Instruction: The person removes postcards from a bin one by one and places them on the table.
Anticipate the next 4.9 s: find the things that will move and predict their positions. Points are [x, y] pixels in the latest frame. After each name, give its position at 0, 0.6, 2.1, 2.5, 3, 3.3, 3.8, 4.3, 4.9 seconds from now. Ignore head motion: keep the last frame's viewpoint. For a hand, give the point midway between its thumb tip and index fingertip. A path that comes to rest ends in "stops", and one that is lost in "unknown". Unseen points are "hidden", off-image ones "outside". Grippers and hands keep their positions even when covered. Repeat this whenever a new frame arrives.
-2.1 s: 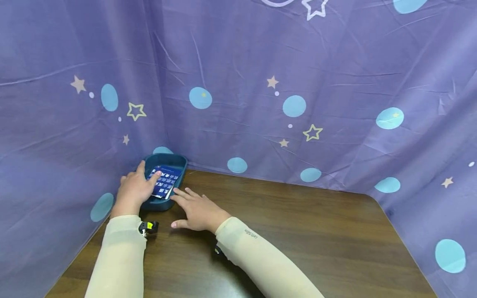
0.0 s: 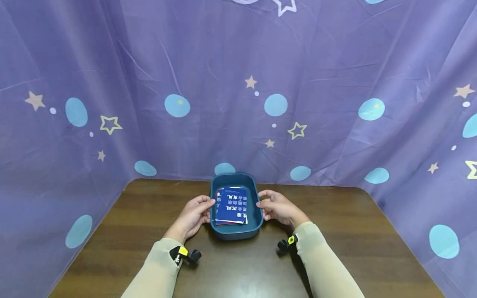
blue postcard with four lines of text: [232, 204] [230, 205] [226, 206] [228, 202] [258, 187] [275, 191] [268, 205] stops
right hand: [252, 201] [254, 199] [226, 201] [227, 186] [261, 179] [276, 186] [271, 199] stops

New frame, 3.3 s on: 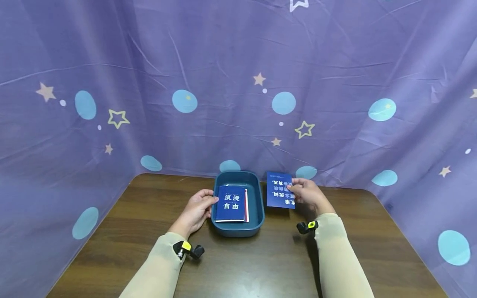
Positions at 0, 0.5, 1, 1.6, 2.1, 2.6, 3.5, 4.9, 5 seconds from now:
blue postcard with four lines of text: [281, 190] [274, 204] [273, 206] [274, 206] [270, 204] [270, 204] hidden hidden hidden
blue postcard with four large characters: [231, 203] [231, 203] [231, 203] [231, 203] [231, 203] [231, 203] [231, 201] [278, 201] [277, 202]
right hand: [282, 185] [276, 198] [275, 201] [275, 199] [267, 187] [231, 185] [231, 191] [278, 195] [278, 197]

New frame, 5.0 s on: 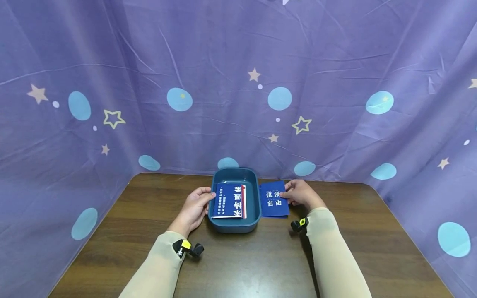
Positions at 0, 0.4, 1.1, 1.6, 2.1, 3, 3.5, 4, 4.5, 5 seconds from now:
blue postcard with bold heading and small text: [228, 200] [228, 200] [228, 200] [228, 200] [227, 201] [230, 200] [243, 187] [277, 185] [276, 197] [275, 202]
right hand: [277, 193] [277, 197] [271, 189] [242, 181] [223, 189] [230, 192] [244, 171] [279, 176] [277, 187] [277, 192]

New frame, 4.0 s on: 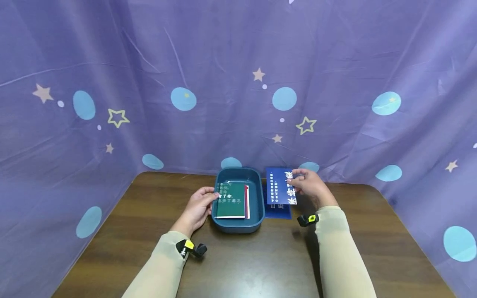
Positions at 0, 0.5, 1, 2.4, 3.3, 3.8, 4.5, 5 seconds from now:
blue postcard with bold heading and small text: [281, 186] [280, 199] [279, 203] [278, 211] stops
green postcard: [231, 199] [231, 199] [231, 199] [231, 199] [230, 201] [233, 201] [239, 192] [272, 179]
right hand: [283, 177] [280, 188] [281, 193] [252, 182] [228, 194] [230, 195] [238, 176] [272, 170]

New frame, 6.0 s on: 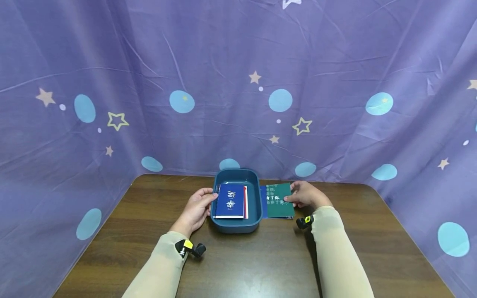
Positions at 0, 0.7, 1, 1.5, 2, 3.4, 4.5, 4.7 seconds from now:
blue postcard with two large characters: [230, 200] [230, 200] [230, 200] [230, 200] [227, 200] [285, 195] [284, 200] [282, 197]
right hand: [282, 197] [279, 189] [263, 179] [227, 180] [229, 195] [284, 188] [285, 189] [276, 183]

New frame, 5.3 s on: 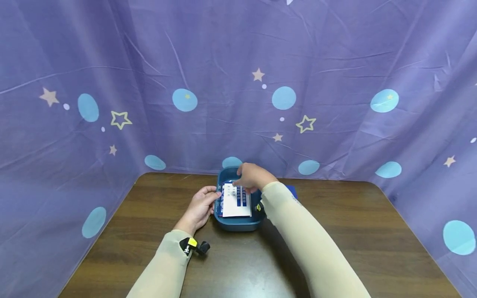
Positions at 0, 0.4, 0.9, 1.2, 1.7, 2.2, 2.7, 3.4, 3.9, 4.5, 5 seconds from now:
white postcard with blue stripes: [237, 200] [237, 200] [240, 201] [237, 202] [243, 190] [274, 184] [294, 194] [289, 199] [288, 201] stops
right hand: [231, 179] [228, 188] [232, 192] [233, 190] [241, 174] [276, 175] [294, 184] [291, 191] [290, 192] [281, 183] [250, 180]

